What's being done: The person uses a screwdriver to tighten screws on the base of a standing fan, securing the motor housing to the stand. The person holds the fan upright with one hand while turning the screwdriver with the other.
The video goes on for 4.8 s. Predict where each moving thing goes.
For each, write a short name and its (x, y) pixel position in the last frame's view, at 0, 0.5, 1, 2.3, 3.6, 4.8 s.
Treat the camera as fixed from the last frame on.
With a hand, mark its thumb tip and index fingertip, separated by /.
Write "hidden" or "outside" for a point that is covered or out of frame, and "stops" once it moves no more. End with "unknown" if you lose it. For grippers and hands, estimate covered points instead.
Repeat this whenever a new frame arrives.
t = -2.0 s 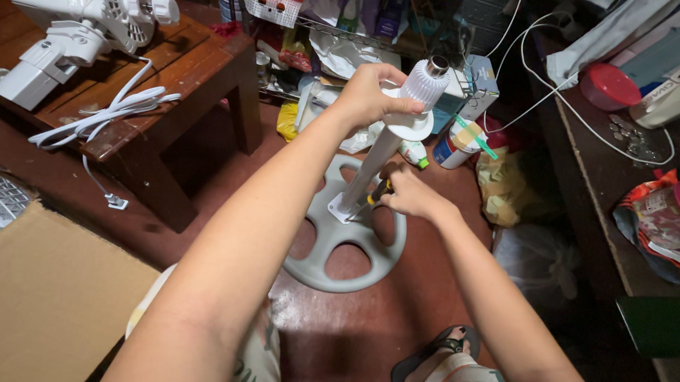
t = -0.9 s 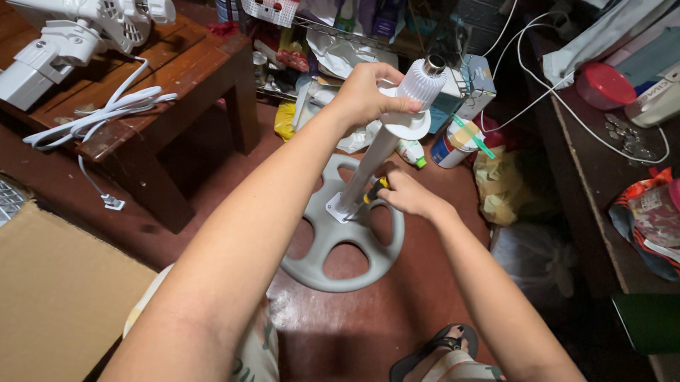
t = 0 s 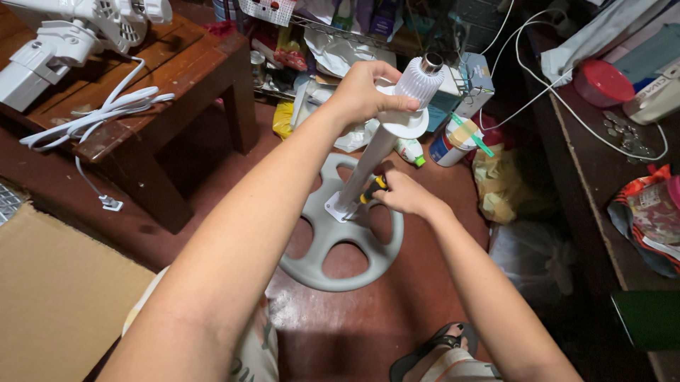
white fan stand with round grey base: (360, 177) (359, 177) (356, 175) (357, 183) (365, 191) (364, 174)
yellow and black screwdriver: (365, 196) (367, 196) (394, 228) (346, 282) (401, 250) (382, 204)
left hand: (415, 109)/(404, 86) (416, 120)/(411, 86) (416, 117)/(411, 86) (425, 120)/(415, 91) (434, 101)/(387, 77) (433, 111)/(424, 78)
right hand: (367, 193)/(372, 173) (370, 185)/(391, 185) (392, 197)/(394, 196) (295, 292)/(293, 283) (380, 269)/(375, 268) (384, 197)/(400, 182)

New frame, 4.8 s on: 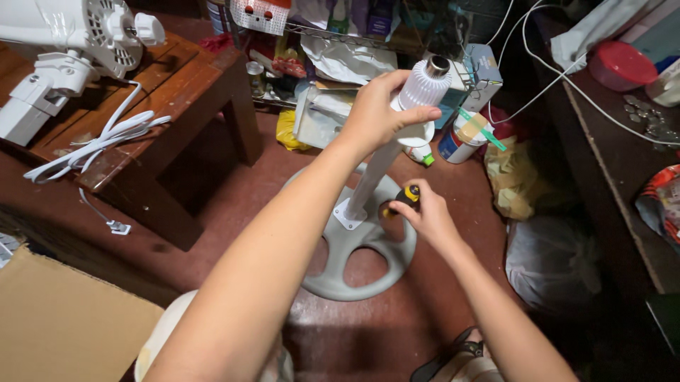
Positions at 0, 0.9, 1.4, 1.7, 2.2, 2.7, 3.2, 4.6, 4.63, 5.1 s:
yellow and black screwdriver: (390, 211) (377, 206) (375, 208) (371, 211) (370, 203) stops
left hand: (436, 116)/(424, 82) (439, 115)/(426, 80) (438, 115)/(427, 80) (439, 116)/(427, 80) (433, 118)/(421, 80) (418, 108)/(406, 78) (416, 103)/(402, 82) (416, 103)/(403, 86) stops
right hand: (391, 204)/(407, 187) (377, 204)/(395, 190) (376, 205)/(391, 191) (373, 211)/(383, 193) (374, 196)/(382, 185) (378, 199)/(378, 179) (374, 199)/(377, 182) (377, 205)/(370, 184) (375, 206)/(372, 186) (372, 198)/(374, 183)

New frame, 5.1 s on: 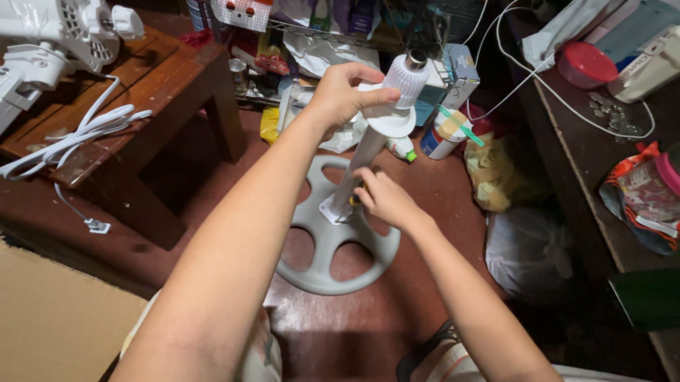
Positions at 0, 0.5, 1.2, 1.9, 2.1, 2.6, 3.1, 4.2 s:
right hand: (356, 191)/(357, 177) (361, 197)/(365, 180) (367, 202)/(365, 178) (358, 191)/(368, 179) (363, 195)/(366, 175) (364, 197)/(363, 177) (363, 196)/(362, 173) (357, 193)/(367, 172)

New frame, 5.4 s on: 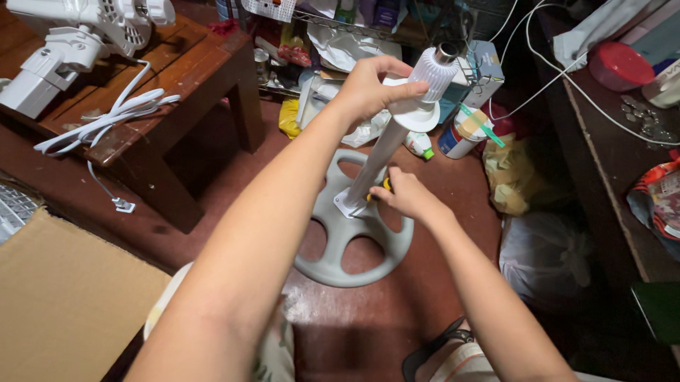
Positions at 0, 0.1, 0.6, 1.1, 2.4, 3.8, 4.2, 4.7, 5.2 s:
white fan stand with round grey base: (371, 172) (370, 173) (372, 179) (379, 170) (374, 176) (384, 176) stops
yellow and black screwdriver: (372, 194) (374, 194) (398, 199) (416, 213) (375, 246) (407, 214) (405, 201) (398, 205) (396, 203)
left hand: (423, 91)/(414, 77) (428, 99)/(414, 75) (439, 111)/(407, 70) (437, 111)/(414, 73) (430, 131)/(427, 96) (446, 108)/(437, 98) (439, 90)/(433, 97) stops
right hand: (371, 191)/(388, 177) (374, 188)/(395, 182) (408, 191)/(421, 179) (424, 192)/(422, 183) (364, 262)/(380, 244) (404, 198)/(416, 187) (411, 191)/(425, 179) (403, 195)/(417, 184) (402, 194)/(415, 184)

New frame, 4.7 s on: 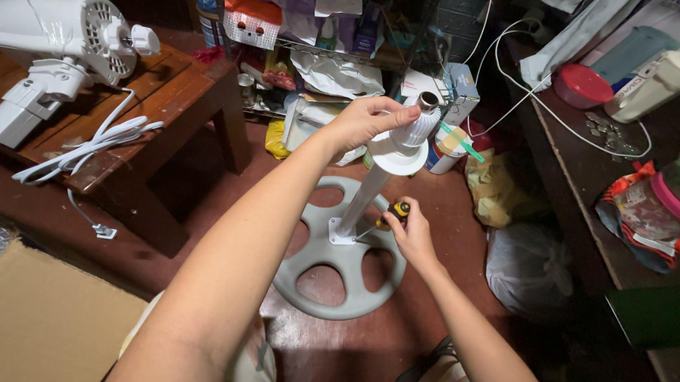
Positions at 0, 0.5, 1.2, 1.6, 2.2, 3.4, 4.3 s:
right hand: (386, 213)/(398, 202) (384, 213)/(396, 202) (379, 207)/(380, 201) (379, 210)/(387, 195) (385, 207)/(382, 189) (384, 208)/(394, 204) (386, 209)/(400, 205)

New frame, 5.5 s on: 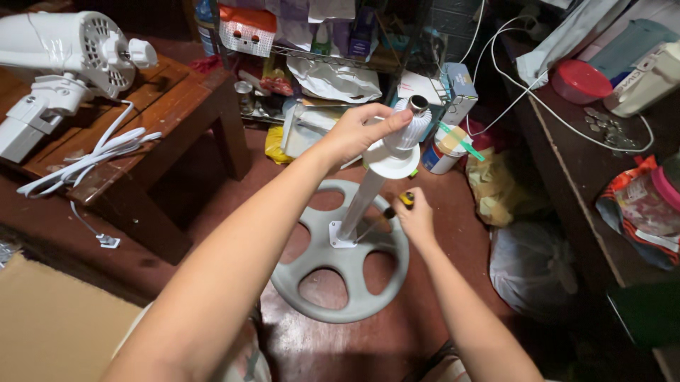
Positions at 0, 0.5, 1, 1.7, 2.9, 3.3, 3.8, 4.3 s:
yellow and black screwdriver: (387, 215) (338, 257) (334, 263) (348, 264) (375, 264) (376, 265) (338, 270) (337, 267)
left hand: (406, 118)/(404, 124) (406, 126)/(401, 123) (407, 131)/(401, 125) (418, 152)/(416, 128) (423, 125)/(377, 106) (420, 126)/(372, 110) (422, 115)/(387, 104) (424, 130)/(396, 106)
right hand: (395, 196)/(406, 197) (338, 265)/(334, 252) (288, 265)/(284, 257) (295, 289)/(284, 279) (351, 279)/(346, 269) (360, 285)/(357, 279) (295, 272)/(281, 261) (288, 268)/(279, 258)

